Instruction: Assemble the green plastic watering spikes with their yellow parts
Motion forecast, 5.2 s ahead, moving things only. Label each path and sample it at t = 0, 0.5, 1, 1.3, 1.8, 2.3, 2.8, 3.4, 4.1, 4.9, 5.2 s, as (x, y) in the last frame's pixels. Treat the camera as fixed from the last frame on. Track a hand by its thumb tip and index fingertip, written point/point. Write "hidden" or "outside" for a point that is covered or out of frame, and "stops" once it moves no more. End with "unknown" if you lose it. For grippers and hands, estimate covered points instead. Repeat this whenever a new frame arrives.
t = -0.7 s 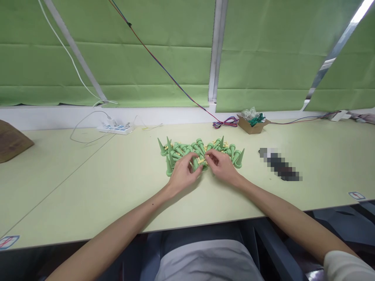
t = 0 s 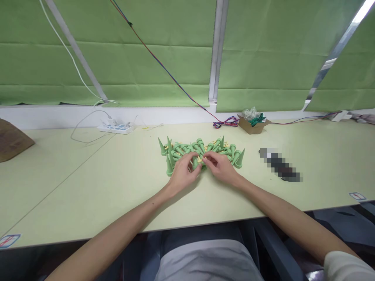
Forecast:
small yellow valve part: (200, 159) (201, 159) (201, 159) (203, 160) (202, 162) (200, 163) (200, 163) (201, 164) (200, 164) stops
left hand: (201, 164)/(200, 158) (202, 162)/(199, 151) (202, 159)/(201, 163) stops
right hand: (204, 159)/(203, 162) (204, 161)/(202, 163) (203, 161)/(202, 163) (203, 161)/(201, 163) (201, 163)/(200, 164) (202, 164)/(199, 163) (201, 166)/(199, 165) (201, 165)/(201, 167) (201, 165)/(201, 168) (200, 163)/(209, 172) (201, 163)/(204, 172)

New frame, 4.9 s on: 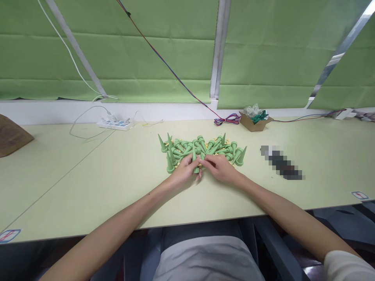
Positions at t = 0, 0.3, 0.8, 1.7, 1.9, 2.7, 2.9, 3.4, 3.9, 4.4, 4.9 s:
right hand: (201, 161)/(209, 170) (201, 161)/(205, 169) (201, 162)/(206, 171) (200, 166)/(201, 167) (201, 165)/(203, 171) (201, 166)/(202, 172) (201, 165)/(203, 172) (201, 166)/(203, 171) (200, 166)/(201, 165) (203, 163)/(205, 170) (202, 165)/(202, 168)

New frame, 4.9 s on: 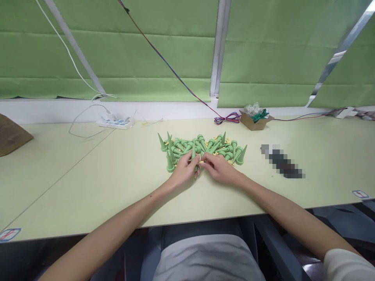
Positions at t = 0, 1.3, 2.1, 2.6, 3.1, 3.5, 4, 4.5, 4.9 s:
green plastic watering spike: (194, 158) (194, 160) (196, 160) (197, 159) (199, 160) (200, 162) stops
left hand: (202, 155)/(198, 163) (202, 155)/(200, 163) (207, 160)/(202, 162) (207, 162)/(204, 161) (205, 163)/(204, 166) (202, 164)/(208, 161) (201, 163)/(208, 160) (204, 163)/(207, 161) (204, 167)/(200, 172)
right hand: (202, 164)/(202, 167) (202, 162)/(203, 169) (204, 158)/(211, 167) (204, 155)/(212, 166) (204, 155)/(212, 166) (204, 154)/(214, 164) (205, 153)/(211, 166) (205, 152)/(216, 165) (205, 157)/(207, 162)

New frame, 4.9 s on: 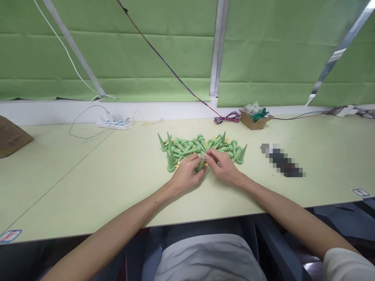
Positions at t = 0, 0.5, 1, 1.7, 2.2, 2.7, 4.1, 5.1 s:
green plastic watering spike: (200, 165) (199, 166) (203, 165) (214, 153) (213, 158) (212, 162) stops
left hand: (204, 167)/(200, 172) (202, 168)/(201, 173) (207, 169)/(203, 170) (204, 170)/(206, 161) (201, 168)/(203, 156) (200, 168)/(201, 156) (200, 165)/(199, 158) (198, 165)/(196, 160)
right hand: (205, 157)/(207, 162) (202, 162)/(205, 164) (208, 155)/(210, 161) (221, 144)/(219, 148) (215, 146)/(216, 153) stops

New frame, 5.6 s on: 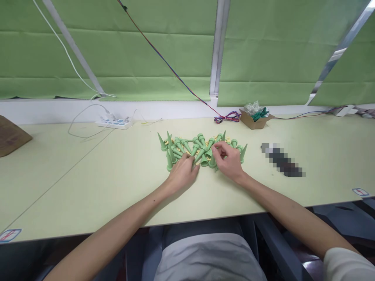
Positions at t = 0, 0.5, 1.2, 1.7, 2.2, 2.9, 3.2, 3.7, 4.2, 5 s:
green plastic watering spike: (194, 150) (193, 153) (190, 157) (192, 160) (191, 161) (198, 165) (198, 162) (198, 165) stops
left hand: (198, 164)/(196, 165) (194, 156)/(198, 153) (195, 152)/(194, 160) (196, 161)/(196, 162) (195, 164)/(198, 167) (208, 168)/(204, 165) (207, 166)/(201, 164) (195, 152)/(198, 149) (187, 164)/(188, 161) (189, 165)/(192, 166)
right hand: (213, 148)/(214, 152) (213, 148)/(213, 152) (212, 148)/(214, 145) (212, 151)/(212, 153) (213, 150)/(213, 153) (215, 148)/(214, 151) (217, 148)/(216, 151) (213, 152)/(211, 153) (211, 153)/(209, 155) (209, 155)/(207, 156)

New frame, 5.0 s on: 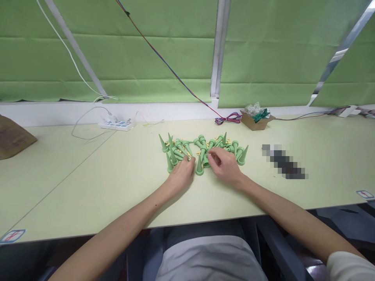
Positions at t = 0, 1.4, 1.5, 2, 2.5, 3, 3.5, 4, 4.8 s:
green plastic watering spike: (200, 166) (200, 164) (198, 162) stops
left hand: (191, 166)/(194, 167) (203, 161)/(200, 166) (202, 159)/(198, 166) stops
right hand: (211, 156)/(209, 158) (208, 164)/(206, 167) (207, 163)/(205, 167) (204, 169)/(196, 166) (203, 170)/(197, 170) (205, 170)/(200, 172) (205, 169)/(201, 171) (205, 168)/(204, 173) (205, 169)/(204, 173)

